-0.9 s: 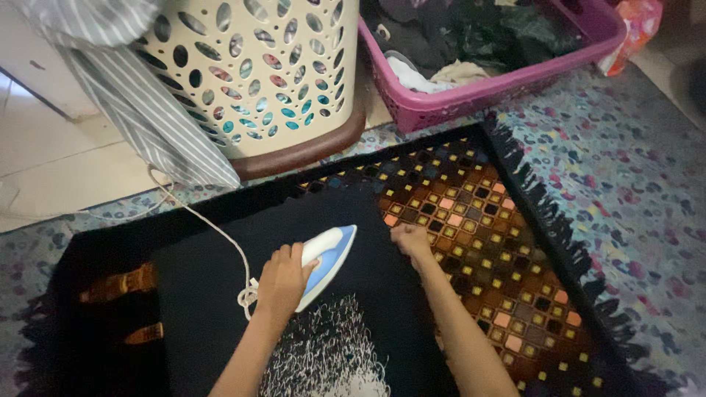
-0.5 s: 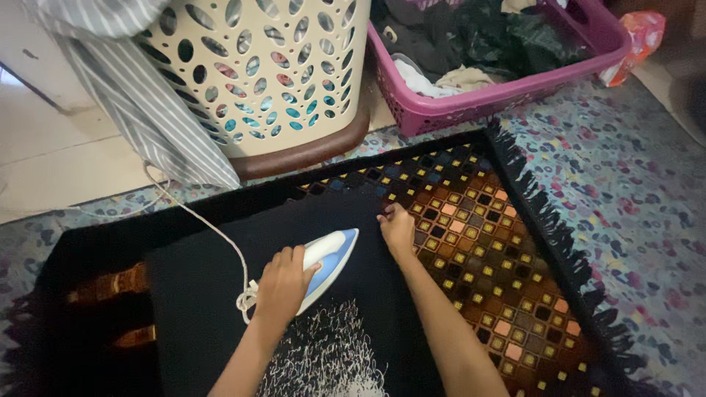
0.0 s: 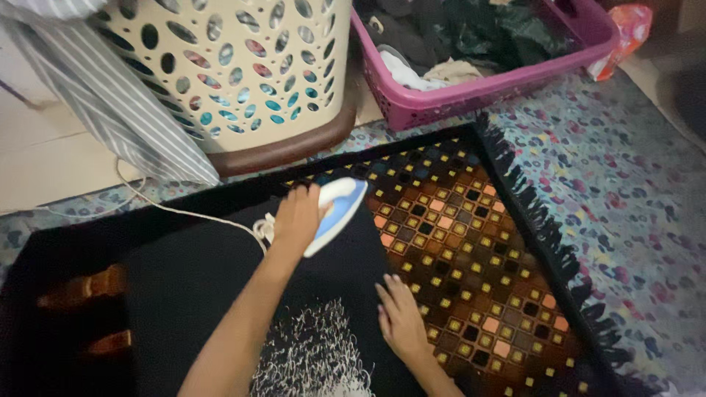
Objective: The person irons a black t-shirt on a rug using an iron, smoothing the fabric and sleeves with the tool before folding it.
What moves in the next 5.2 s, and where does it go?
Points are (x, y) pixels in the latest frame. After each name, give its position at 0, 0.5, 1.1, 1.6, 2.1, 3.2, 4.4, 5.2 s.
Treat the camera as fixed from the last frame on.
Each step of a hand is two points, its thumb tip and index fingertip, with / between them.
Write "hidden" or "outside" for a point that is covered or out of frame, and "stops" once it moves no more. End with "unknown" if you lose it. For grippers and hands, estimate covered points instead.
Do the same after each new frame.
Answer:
blue and white iron: (328, 213) (322, 211) (298, 228) (271, 255) (240, 210) (167, 263) (335, 315) (359, 305)
left hand: (331, 208)/(314, 197) (324, 202)/(306, 189) (298, 225)/(279, 210) (270, 249)/(250, 240) (243, 203)/(220, 194) (163, 256)/(136, 251) (340, 366)/(334, 337) outside
right hand: (381, 305)/(383, 282) (383, 307)/(381, 281) (402, 295)/(401, 271) (418, 290)/(422, 271) (409, 290)/(413, 270) (410, 293)/(413, 274) (359, 340)/(357, 299) (347, 295)/(373, 284)

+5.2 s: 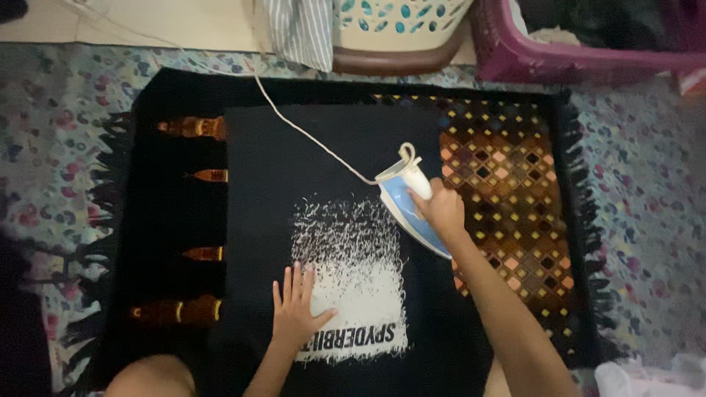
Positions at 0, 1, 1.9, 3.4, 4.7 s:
blue and white iron: (414, 207) (340, 144) (262, 143) (241, 140) (121, 87)
left hand: (336, 308)/(307, 268) (269, 255)/(236, 234) (237, 282)/(223, 286) (223, 259)/(199, 235) (247, 262)/(220, 241)
right hand: (408, 195)/(431, 195) (340, 137)/(361, 130) (271, 134)/(292, 121) (287, 129)/(274, 118) (298, 366)/(295, 332)

